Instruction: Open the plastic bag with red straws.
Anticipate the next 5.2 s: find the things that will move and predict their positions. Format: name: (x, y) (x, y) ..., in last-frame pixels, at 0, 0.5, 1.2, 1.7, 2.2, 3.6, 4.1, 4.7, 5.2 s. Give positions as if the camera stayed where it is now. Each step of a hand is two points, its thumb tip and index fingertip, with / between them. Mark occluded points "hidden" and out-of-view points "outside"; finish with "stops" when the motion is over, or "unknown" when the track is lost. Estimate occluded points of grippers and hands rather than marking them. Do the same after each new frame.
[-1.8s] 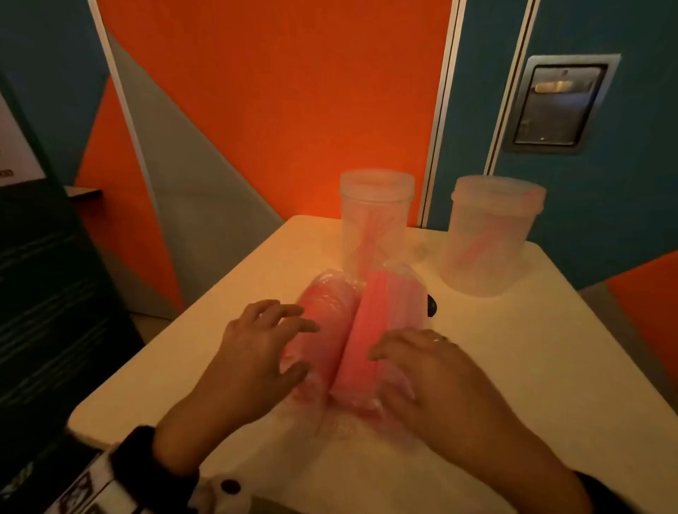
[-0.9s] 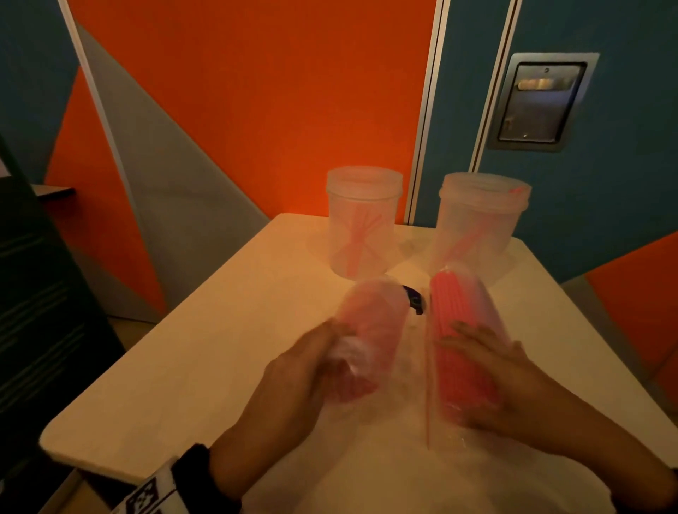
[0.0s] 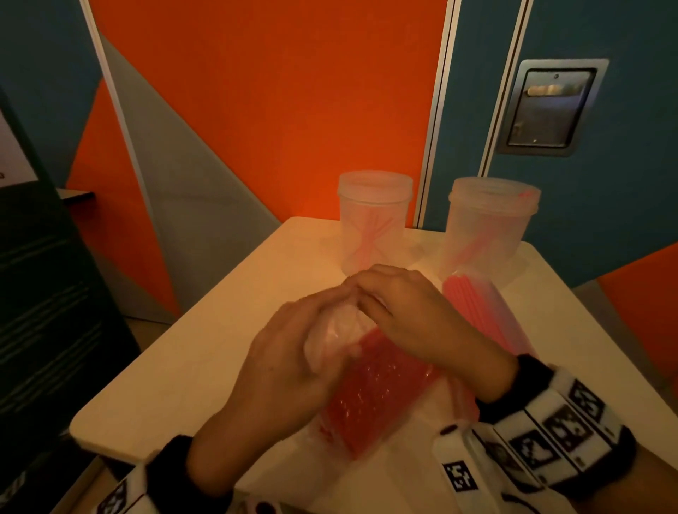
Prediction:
clear plastic bag of red straws: (373, 387) (359, 371) (364, 323) (365, 341) (363, 347) (366, 362) (361, 352) (350, 285) (348, 306)
left hand: (368, 347)/(361, 286) (250, 245)/(280, 245) (262, 208)/(292, 213) (359, 226)/(365, 214) (359, 206)/(348, 235) (389, 276)/(365, 277) (264, 210)/(300, 223) (314, 158)/(307, 45) (280, 322)/(322, 228)
right hand: (345, 290)/(335, 284) (401, 271)/(397, 267) (435, 162)/(435, 161) (393, 239)/(378, 207) (385, 234)/(390, 238) (408, 270)/(401, 274) (441, 357)/(439, 355) (417, 257)/(394, 163) (417, 385)/(392, 320)

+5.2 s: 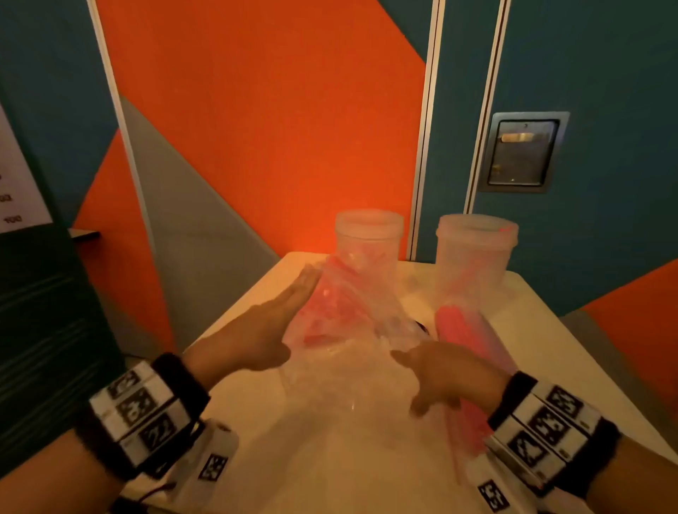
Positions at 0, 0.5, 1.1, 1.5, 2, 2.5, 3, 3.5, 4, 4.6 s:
clear plastic bag of red straws: (344, 334) (347, 343) (351, 341) (369, 346) (353, 338) (353, 338) (353, 338) (353, 338) (353, 338) (340, 325)
bunch of red straws: hidden hidden hidden hidden hidden (382, 408) (409, 420) (451, 388) (470, 339) (471, 320)
left hand: (282, 351)/(321, 264) (287, 355)/(350, 270) (292, 356)/(356, 283) (300, 351)/(358, 292) (347, 362)/(345, 361) (362, 355)/(366, 343) (349, 384)/(363, 358) (358, 391)/(373, 365) (370, 352)/(378, 352) (353, 354)/(363, 352)
right hand: (411, 409)/(386, 348) (348, 360)/(344, 346) (336, 387)/(348, 358) (340, 385)/(345, 378) (362, 380)/(355, 373) (372, 393)/(371, 391) (421, 429)/(414, 427) (434, 377)/(429, 377) (462, 332)/(443, 323) (462, 318)/(456, 311)

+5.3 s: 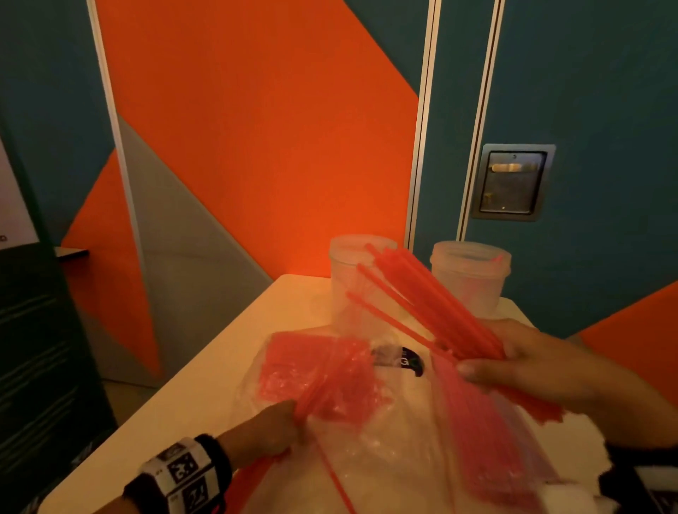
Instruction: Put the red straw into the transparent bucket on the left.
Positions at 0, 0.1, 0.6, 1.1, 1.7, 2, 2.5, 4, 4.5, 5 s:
bunch of red straws: (461, 331) (437, 348) (396, 362) (403, 396) (398, 436) (404, 426) (387, 421) (382, 428) hidden hidden
left hand: (308, 434)/(311, 423) (292, 418)/(295, 411) (279, 322)/(277, 319) (411, 373)/(409, 357) (436, 449)/(411, 404) (456, 438)/(413, 375) (414, 410)/(412, 398) (424, 435)/(408, 414) unknown
right hand: (443, 373)/(435, 355) (419, 389)/(412, 369) (369, 376)/(372, 360) (386, 405)/(388, 368) (379, 463)/(383, 419) (381, 434)/(371, 420) (427, 305)/(442, 245) (336, 380)/(325, 368) unknown

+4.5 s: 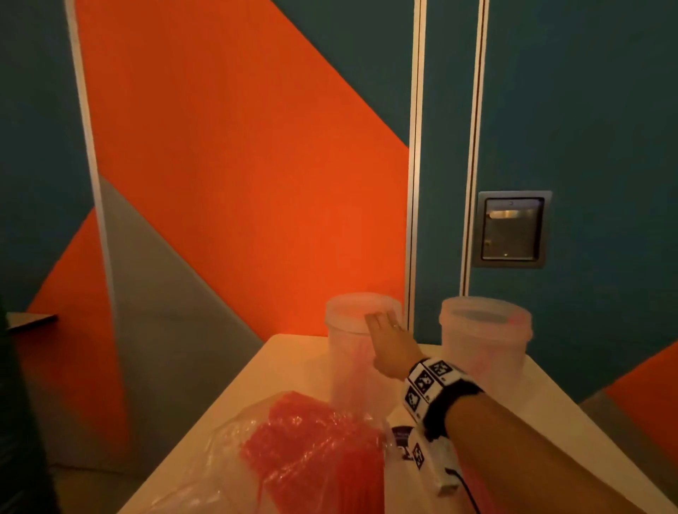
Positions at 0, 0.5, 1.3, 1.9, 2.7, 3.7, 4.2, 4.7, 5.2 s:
transparent plastic bucket: hidden hidden outside outside outside (473, 492) (424, 420) (434, 428) (437, 437)
bunch of red straws: hidden hidden (433, 398) (470, 475) outside outside (443, 457) (445, 460) (440, 468)

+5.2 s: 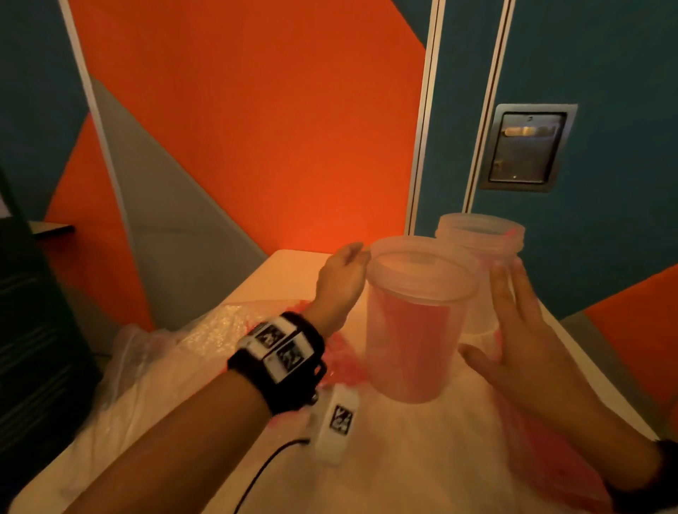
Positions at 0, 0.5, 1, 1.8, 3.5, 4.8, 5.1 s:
clear plastic bag of red straws: (217, 350) (243, 379) (249, 379) (286, 390) (301, 365) stops
transparent plastic bucket: (416, 318) (421, 324) (433, 327) stops
bunch of red straws: (415, 339) (422, 345) (435, 350) stops
bunch of red straws: hidden hidden hidden hidden (308, 391) (372, 471) (371, 474)
left hand: (366, 248)/(365, 242) (86, 393)/(130, 353) (280, 445)/(296, 421) (278, 413)/(292, 393) (282, 388)/(316, 372) (309, 407)/(323, 389) (310, 405)/(320, 391)
right hand: (452, 346)/(499, 261) (458, 296)/(454, 297) (296, 461)/(313, 424) (348, 396)/(364, 355) (305, 406)/(308, 394) (356, 465)/(345, 450) (354, 468)/(345, 452)

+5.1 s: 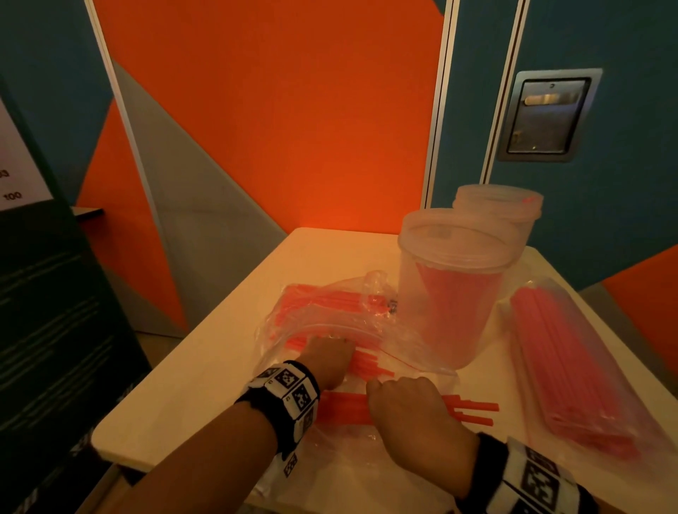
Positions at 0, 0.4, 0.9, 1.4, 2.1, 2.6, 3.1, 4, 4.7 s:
clear plastic bag of red straws: (331, 329) (331, 329) (331, 329) (331, 329) (329, 332) (308, 325) (293, 308) stops
bunch of red straws: (397, 409) (398, 409) (396, 409) (402, 406) (433, 337) (399, 303) (408, 320) (376, 346) (377, 344)
left hand: (338, 360)/(346, 349) (338, 362)/(345, 357) (340, 364)/(341, 367) (336, 354)/(338, 361) (335, 317)/(349, 315) (348, 408)/(368, 385) (343, 328)/(353, 321) (408, 341)/(381, 305) (401, 334)/(393, 323)
right hand: (383, 404)/(373, 393) (384, 406)/(373, 393) (389, 404)/(377, 399) (394, 400)/(383, 392) (429, 337)/(409, 316) (388, 314)/(385, 280) (402, 334)/(391, 320) (358, 349)/(360, 330) (363, 258)/(387, 187)

